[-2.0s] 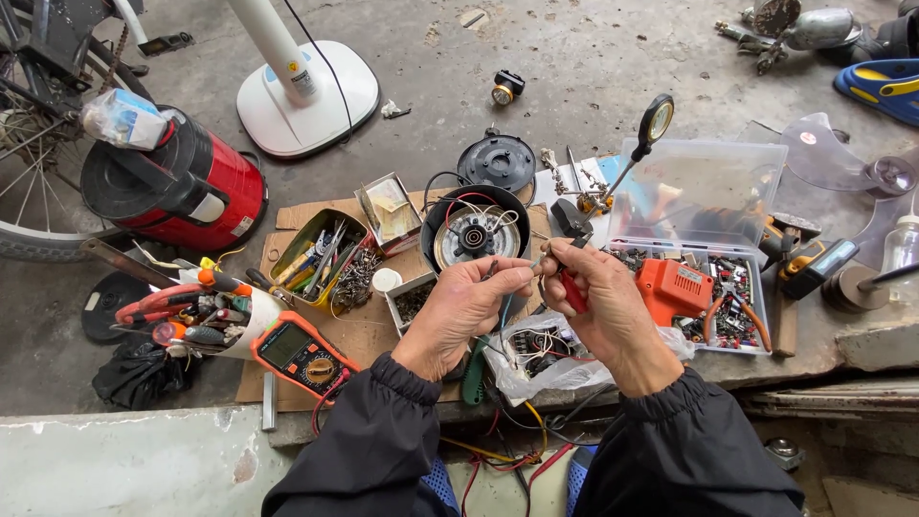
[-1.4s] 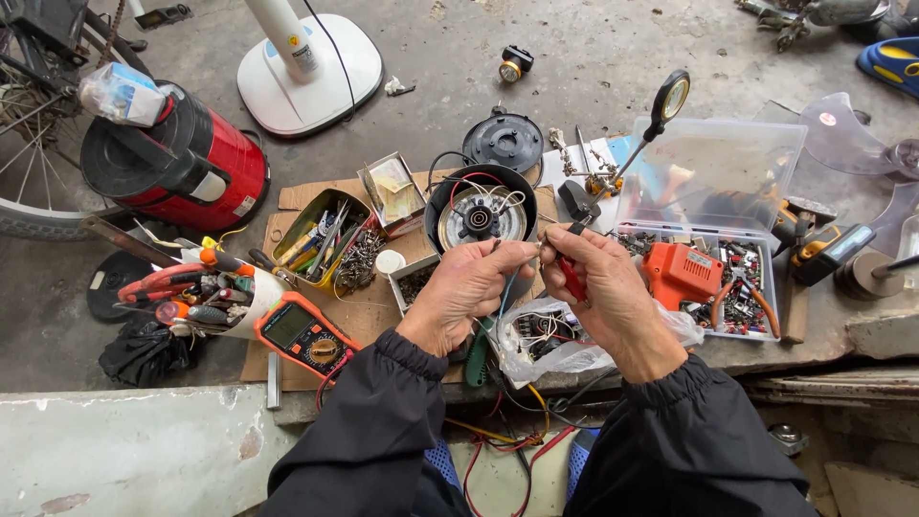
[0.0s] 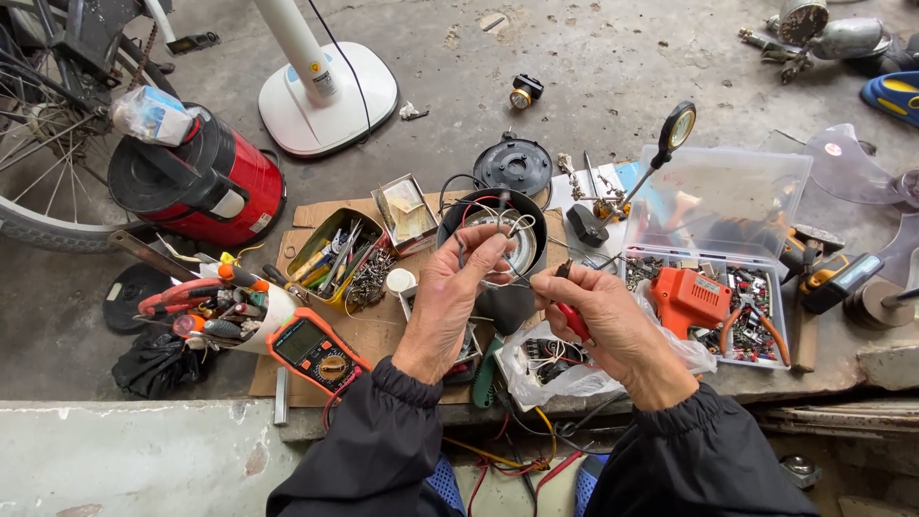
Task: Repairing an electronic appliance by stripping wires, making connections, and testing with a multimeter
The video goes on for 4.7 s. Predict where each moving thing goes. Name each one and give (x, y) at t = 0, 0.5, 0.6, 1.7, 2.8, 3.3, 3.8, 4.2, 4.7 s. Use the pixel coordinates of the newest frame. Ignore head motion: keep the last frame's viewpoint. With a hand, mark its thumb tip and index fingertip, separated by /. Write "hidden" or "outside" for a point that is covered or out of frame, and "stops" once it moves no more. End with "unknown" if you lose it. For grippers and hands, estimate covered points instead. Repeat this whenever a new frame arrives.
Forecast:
blue and white wire piece: (500, 273) (448, 338) (443, 337) (411, 333) (402, 337) (408, 333) (410, 333) (416, 335) (421, 336)
lead with red and black alligator clips: (572, 314) (529, 324) (526, 325) (524, 331) (518, 336) (523, 337) stops
left hand: (502, 238)/(504, 227) (478, 332)/(491, 321) (474, 335)/(487, 324) (430, 324)/(448, 323) (427, 315)/(433, 313) (428, 316)/(435, 314) (431, 317)/(438, 313) (432, 315)/(448, 311) (434, 319)/(447, 314)
right hand: (540, 281)/(537, 285) (503, 321)/(506, 329) (499, 325)/(502, 332) (495, 319)/(493, 332) (485, 323)/(477, 316) (488, 324)/(483, 319) (486, 324)/(484, 319) (488, 317)/(488, 316) (491, 313)/(492, 313)

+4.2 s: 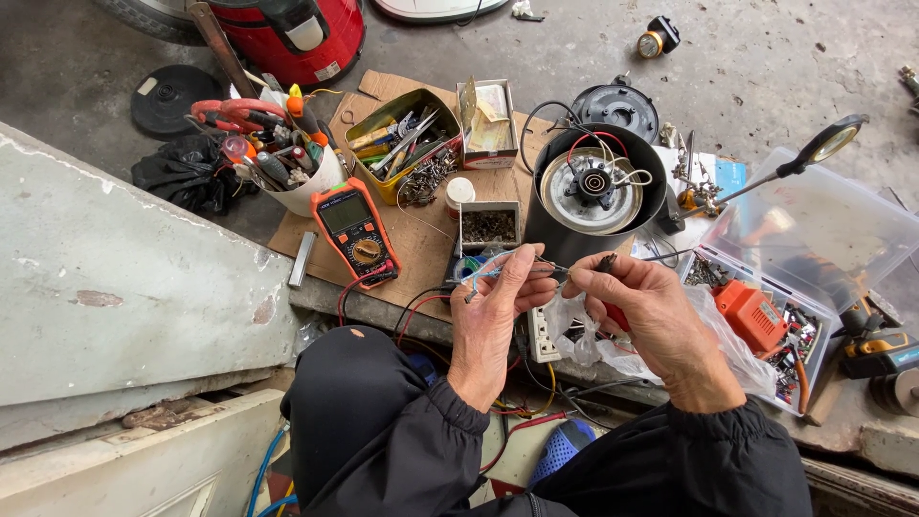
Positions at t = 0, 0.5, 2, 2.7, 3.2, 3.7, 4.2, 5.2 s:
blue and white wire piece: (497, 263) (502, 266) (509, 269) (571, 276) (590, 253) (571, 247) (562, 239) (561, 229)
lead with red and black alligator clips: (615, 307) (618, 306) (617, 302) (607, 274) (620, 260) (620, 256) (614, 254) (616, 247)
left hand: (531, 250)/(542, 251) (530, 255)/(538, 254) (534, 255)/(540, 253) (561, 283)/(559, 280) (599, 227)/(595, 226) (572, 223)/(578, 226) (563, 216)/(562, 224) (557, 200)/(561, 216)
right hand: (581, 274)/(576, 273) (586, 272)/(583, 271) (585, 265)/(583, 268) (583, 282)/(572, 281) (592, 265)/(586, 262) (596, 255)/(590, 249) (593, 254)/(583, 249) (594, 244)/(589, 239)

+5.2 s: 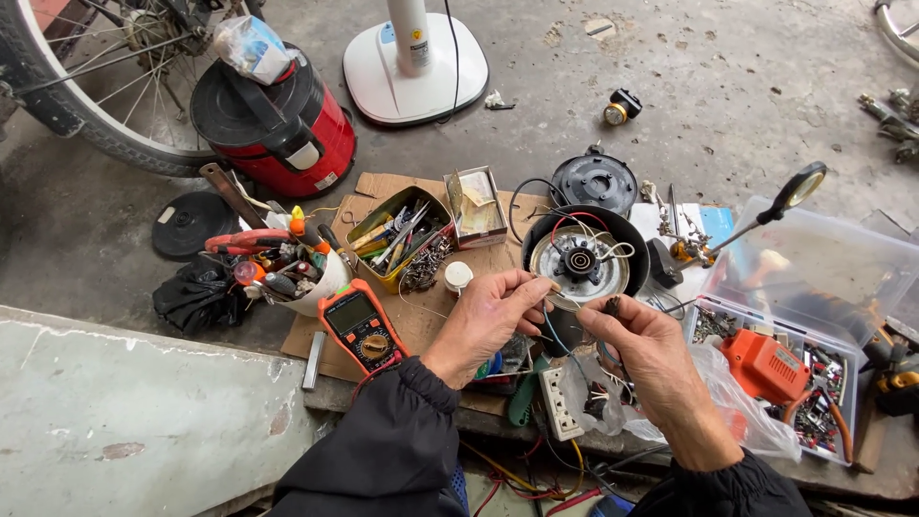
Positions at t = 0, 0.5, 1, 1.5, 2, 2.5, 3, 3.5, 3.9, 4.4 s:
blue and white wire piece: (554, 309) (560, 312) (564, 318) (566, 318) (569, 322) (563, 318) (549, 302) (557, 301) (570, 299) (584, 305)
lead with red and black alligator clips: (610, 319) (610, 327) (605, 333) (601, 329) (616, 354) (606, 335) (615, 326) (626, 324) (647, 348) (656, 322)
left hand: (544, 286)/(552, 297) (546, 298)/(555, 295) (552, 292)/(555, 290) (561, 305)/(563, 298) (561, 297)/(566, 299) (565, 292)/(563, 291) (533, 266)/(531, 266) (534, 263)/(534, 265) (540, 263)/(537, 265) (555, 265)/(553, 258)
right hand: (589, 318)/(584, 313) (587, 325)/(581, 318) (574, 329)/(575, 326) (576, 324)/(573, 321) (586, 321)/(579, 318) (582, 326)/(579, 319) (591, 322)/(588, 314) (602, 315)/(600, 308) (625, 326)/(617, 306) (643, 326)/(642, 302)

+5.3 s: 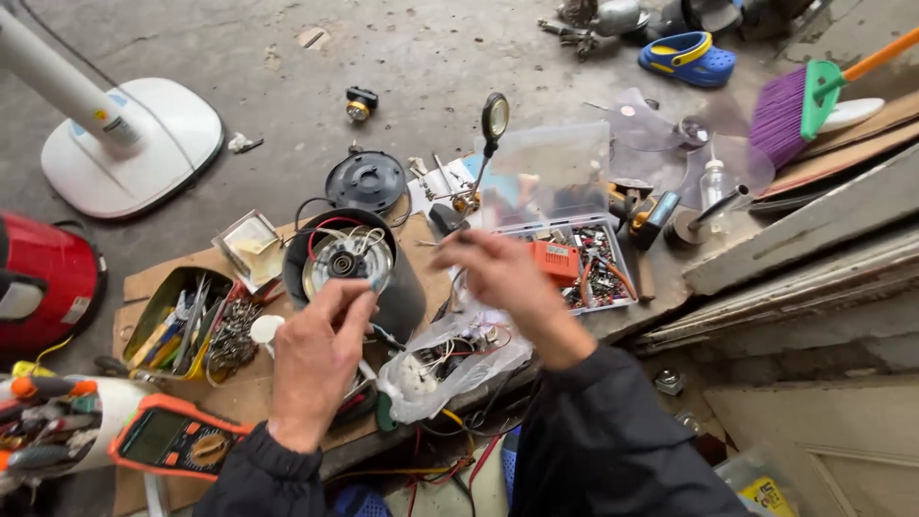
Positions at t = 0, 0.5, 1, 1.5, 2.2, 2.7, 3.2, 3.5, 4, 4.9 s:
blue and white wire piece: (373, 309) (374, 304) (427, 261) (445, 254) (470, 281) (435, 294) (426, 294) (416, 292) (383, 291) (395, 315)
lead with red and black alligator clips: (461, 355) (484, 398) stops
orange-handled cutting pliers: (603, 273) (592, 272) (592, 262) (642, 232) (546, 251) (487, 282) (480, 276) (467, 269) (442, 297) (434, 312)
left hand: (368, 305)/(372, 290) (375, 289)/(373, 286) (425, 277)/(425, 260) (435, 267)/(437, 268) (461, 305)/(461, 294) (447, 312)/(439, 291) (419, 312)/(421, 303) (405, 309)/(408, 304) (381, 295)/(389, 294) (391, 303)/(394, 305)
right hand: (451, 255)/(437, 252) (589, 269)/(608, 265) (585, 263)/(601, 262) (661, 214)/(638, 210) (510, 249)/(503, 258) (454, 287)/(454, 297) (446, 277)/(448, 284) (439, 273)/(443, 275) (427, 319)/(426, 302) (422, 328)/(413, 303)

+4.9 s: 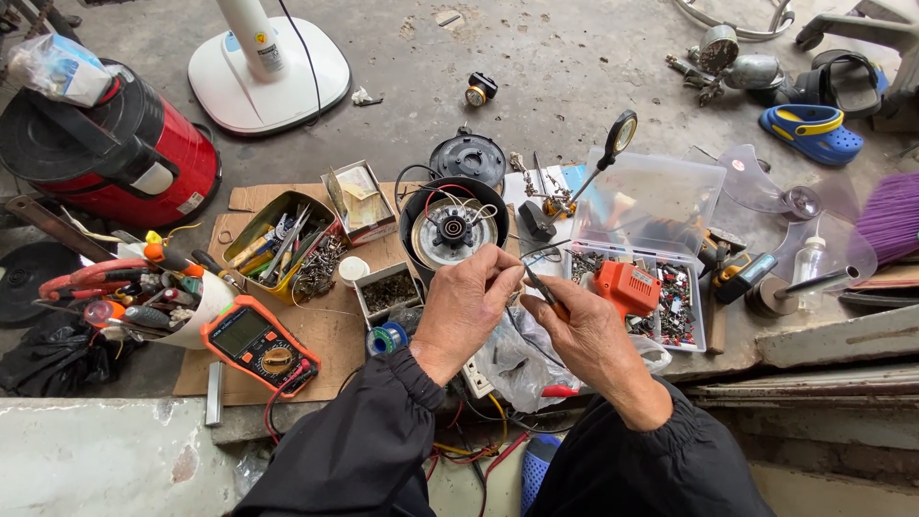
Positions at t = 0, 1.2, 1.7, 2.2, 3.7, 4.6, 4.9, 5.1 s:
blue and white wire piece: (520, 284) (539, 322) (466, 323) hidden hidden (532, 290) (478, 322) (451, 332)
orange-handled cutting pliers: (547, 294) (600, 304) (573, 343) (620, 353) (642, 229) (572, 304) (570, 332) (584, 326)
left hand: (520, 272)/(521, 275) (529, 321)/(539, 325) (484, 336)/(477, 300) (463, 358)/(478, 345) (557, 49)/(563, 59) (541, 267)/(542, 259) (484, 330)/(493, 318) (454, 332)/(469, 317)
right hand: (531, 305)/(526, 281) (564, 298)/(560, 298) (561, 362)/(555, 358) (592, 355)/(580, 362) (613, 235)/(610, 251) (547, 296)/(543, 309) (545, 321)/(535, 332) (550, 314)/(540, 318)

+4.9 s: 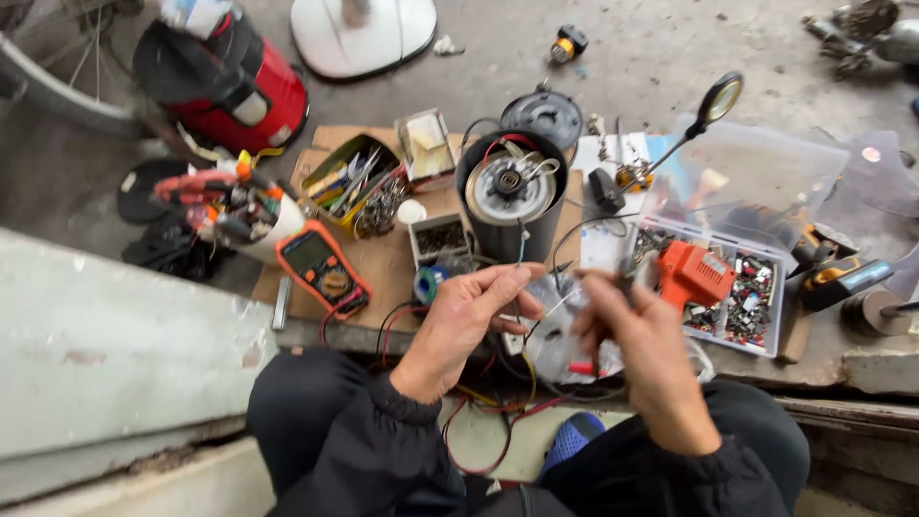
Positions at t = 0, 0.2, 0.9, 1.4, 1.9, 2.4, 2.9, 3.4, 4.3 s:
blue and white wire piece: (521, 266) (491, 270) (527, 316) (534, 302) (539, 317) (512, 288) (507, 280) (513, 291) (510, 292)
orange-handled cutting pliers: (617, 294) (634, 289) (586, 288) (581, 298) (595, 295) (669, 274) (660, 281) (542, 325) (542, 331)
left hand: (524, 273)/(538, 266) (493, 269)/(513, 261) (518, 331)/(526, 315) (535, 315)/(535, 308) (529, 335)/(533, 330) (496, 306)/(504, 309) (491, 302)/(502, 302) (510, 305)/(518, 300) (508, 308)/(516, 309)
right hand: (592, 278)/(580, 289) (598, 271)/(588, 274) (541, 278)/(543, 280) (540, 284)/(544, 296) (560, 279)/(558, 294) (700, 219)/(648, 185) (652, 294)/(614, 260) (525, 331)/(531, 327) (525, 333)/(543, 337)

